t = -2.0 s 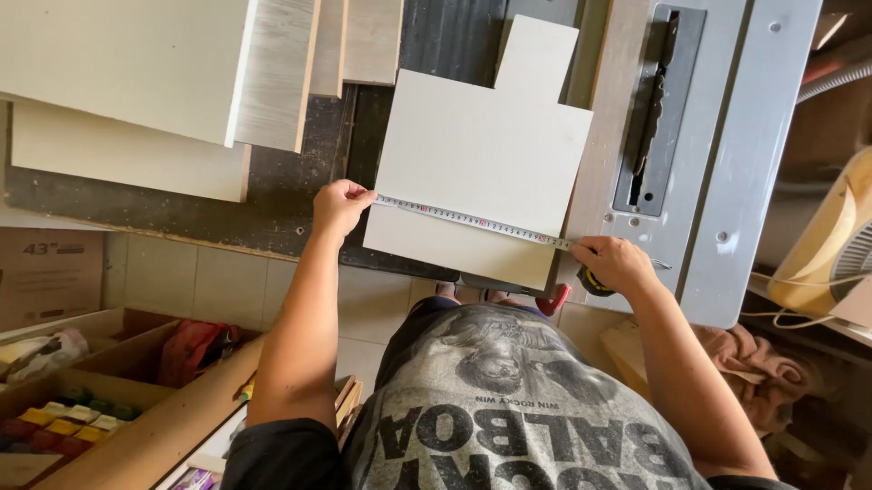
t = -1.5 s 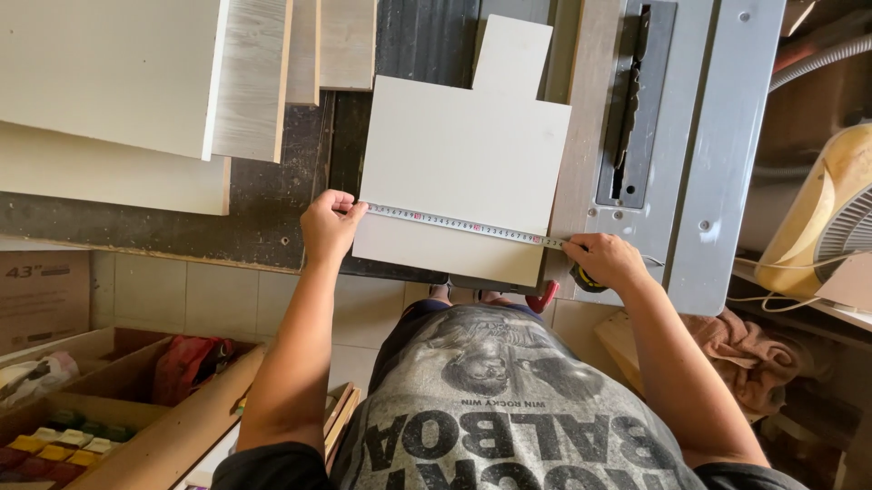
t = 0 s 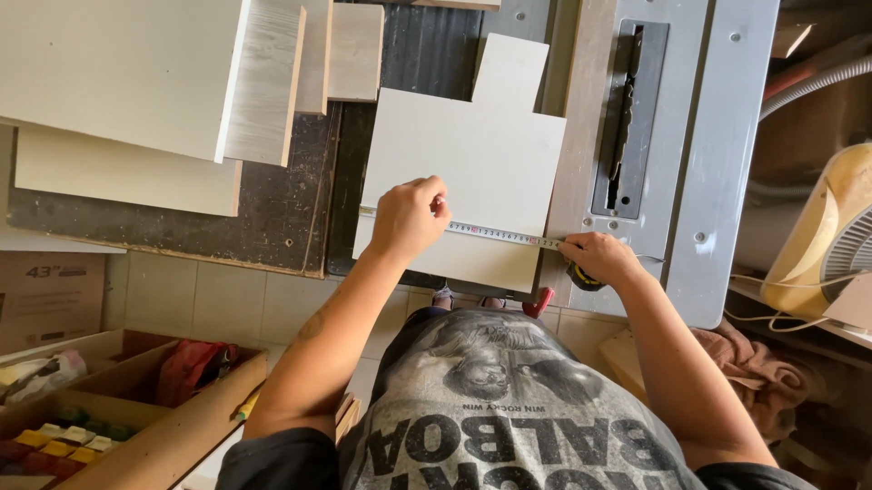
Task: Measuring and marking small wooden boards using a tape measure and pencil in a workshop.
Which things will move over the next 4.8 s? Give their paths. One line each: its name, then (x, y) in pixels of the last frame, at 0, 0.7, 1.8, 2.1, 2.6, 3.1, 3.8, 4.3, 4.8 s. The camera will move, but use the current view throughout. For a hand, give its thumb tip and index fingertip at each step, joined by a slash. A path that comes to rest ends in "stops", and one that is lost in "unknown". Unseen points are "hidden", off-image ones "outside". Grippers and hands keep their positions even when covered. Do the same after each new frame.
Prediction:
yellow and black tape measure: (585, 275) (588, 276) (588, 276) (587, 275) (589, 276) (587, 276) (588, 277) (524, 297) (459, 190)
pink and white pencil: (437, 204) (429, 190) (434, 190) (434, 194) (425, 189) (436, 200) (436, 191) (376, 181) (397, 207)
left hand: (436, 204)/(439, 202) (438, 197)/(442, 198) (442, 199)/(445, 200) (443, 207)/(445, 206) (444, 200)/(444, 199) (449, 210)/(451, 209) (447, 199)/(449, 198) (394, 172)/(401, 180) (412, 214)/(411, 217)
right hand: (563, 248)/(569, 261) (566, 249)/(570, 264) (564, 248)/(571, 263) (564, 249)/(570, 262) (564, 249)/(569, 259) (563, 249)/(569, 260) (565, 251)/(572, 262) (513, 258)/(505, 275) (461, 160)/(450, 172)

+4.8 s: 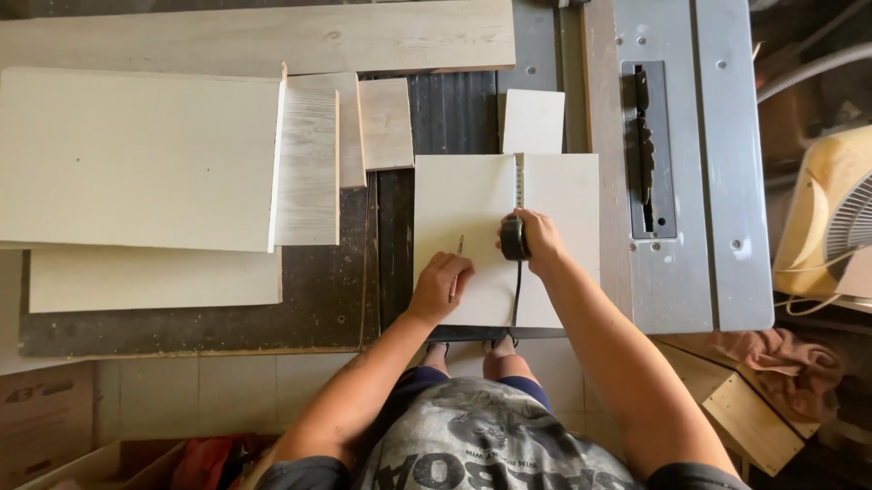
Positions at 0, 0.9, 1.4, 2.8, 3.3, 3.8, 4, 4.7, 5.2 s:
yellow and black tape measure: (514, 238) (517, 360) (518, 363) (533, 370) stops
pink and white pencil: (456, 265) (470, 272) (469, 271) (469, 268) (506, 249) (505, 249) (507, 249) (512, 250) (504, 247)
left hand: (473, 269)/(472, 273) (491, 282)/(478, 277) (491, 281)/(477, 276) (486, 276)/(483, 273) (517, 256)/(520, 255) (517, 257)/(517, 258) (518, 259)/(517, 258) (526, 259)/(524, 258) (518, 256)/(517, 256)
right hand: (511, 210)/(502, 223) (516, 325)/(501, 337) (521, 326)/(506, 339) (536, 338)/(524, 338) stops

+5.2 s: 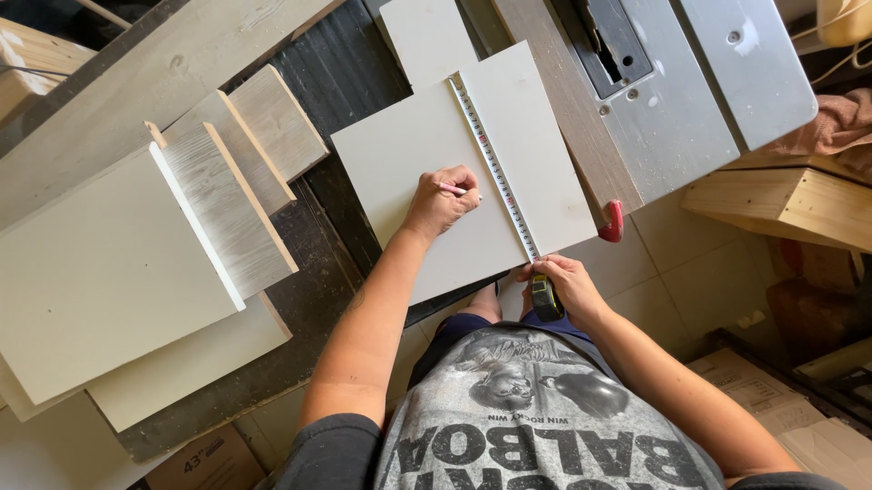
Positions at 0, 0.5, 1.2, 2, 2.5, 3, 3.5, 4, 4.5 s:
yellow and black tape measure: (545, 297) (546, 298) (469, 306) (581, 203) (653, 120) hidden hidden hidden hidden
pink and white pencil: (458, 191) (399, 209) (399, 302) (543, 197) (791, 235) outside outside outside outside
left hand: (477, 193)/(475, 193) (424, 200)/(423, 205) (429, 302)/(427, 292) (572, 212)/(569, 181) (670, 111)/(646, 95) (847, 130)/(852, 123) outside outside outside
right hand: (534, 263)/(525, 270) (535, 261)/(524, 268) (455, 275)/(448, 283) (656, 248)/(646, 241) outside outside outside outside outside

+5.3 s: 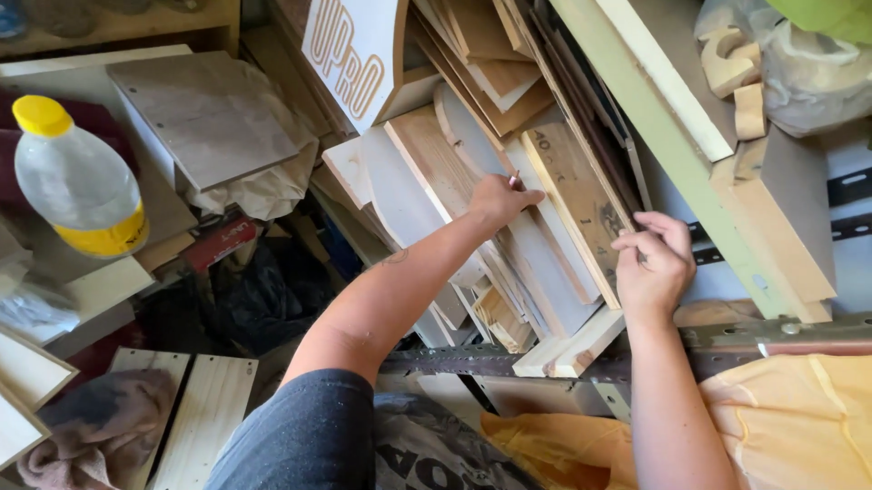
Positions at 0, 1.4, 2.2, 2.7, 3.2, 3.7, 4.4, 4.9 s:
pink and white pencil: (515, 180) (446, 168) (427, 247) (432, 254) (405, 294) (358, 266) (268, 487) outside
long rectangular white board: (538, 245) (517, 227) (487, 225) (491, 225) (477, 239) (448, 241) (422, 361) outside
stack of thin wooden offcuts: (593, 157) (585, 170) (563, 125) (540, 81) (526, 52) (525, 64) (530, 97) (597, 193)
left hand: (538, 197)/(518, 200) (480, 178)/(467, 191) (461, 266)/(457, 257) (469, 267)/(466, 254) (463, 294)/(460, 292) (399, 289)/(409, 272) outside/(356, 426) outside
right hand: (627, 229)/(617, 246) (610, 295)/(589, 233) (544, 231)/(535, 191) (494, 148)/(520, 81) (485, 125)/(519, 65) (474, 123)/(517, 72) (478, 123)/(513, 71) (410, 299)/(422, 228)

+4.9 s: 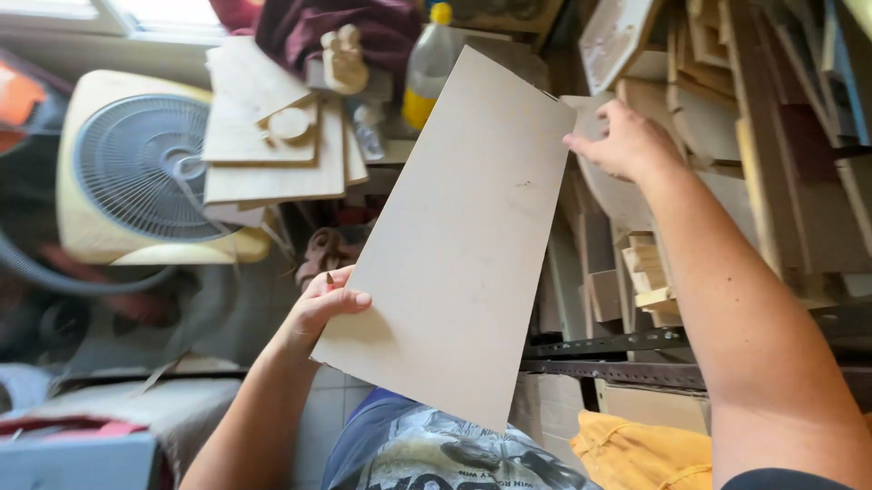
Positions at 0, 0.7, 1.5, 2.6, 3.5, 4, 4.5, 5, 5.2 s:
pink and white pencil: (330, 279) hidden hidden hidden outside outside outside outside outside
long rectangular white board: (456, 238) (241, 405) outside outside outside outside outside stops
left hand: (372, 300)/(388, 286) outside outside outside outside outside outside outside outside
right hand: (563, 146)/(598, 118) (295, 445)/(285, 411) outside outside outside outside outside outside outside

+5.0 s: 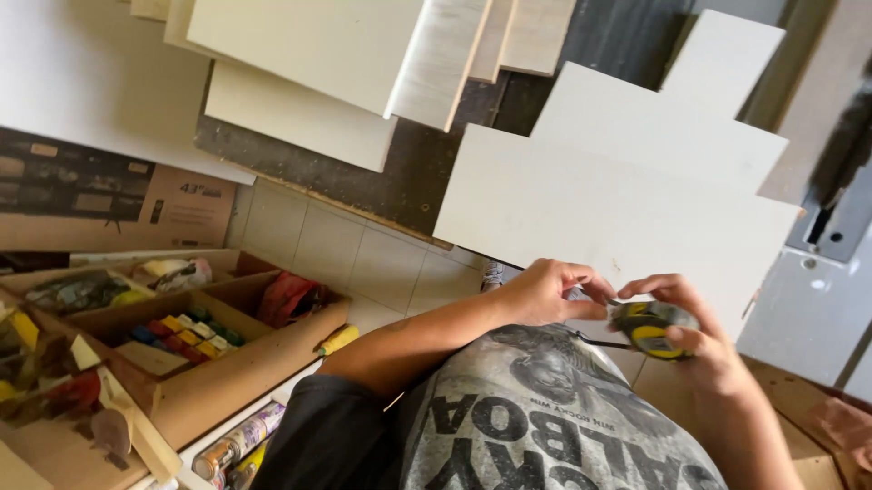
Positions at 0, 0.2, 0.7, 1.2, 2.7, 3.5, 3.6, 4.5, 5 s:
yellow and black tape measure: (657, 329) (612, 306) (544, 287) (492, 306) (652, 303) (758, 273) (808, 286) (853, 290) (852, 292)
pink and white pencil: (579, 290) (555, 284) (496, 261) hidden (405, 185) (431, 173) (429, 177) (498, 183) (596, 196)
left hand: (604, 317)/(614, 300) (583, 311)/(583, 287) (524, 282)/(518, 273) (473, 295)/(479, 280) (426, 171)/(418, 181) (451, 179)/(445, 185) (446, 180)/(440, 188) (471, 153)/(497, 172) (608, 199)/(606, 202)
right hand: (667, 331)/(636, 293) (629, 278)/(606, 277) (524, 295)/(539, 268) (503, 276)/(493, 278) (643, 298)/(655, 304) (745, 261)/(734, 275) (794, 276)/(787, 289) (838, 275)/(823, 292) (831, 277)/(824, 294)

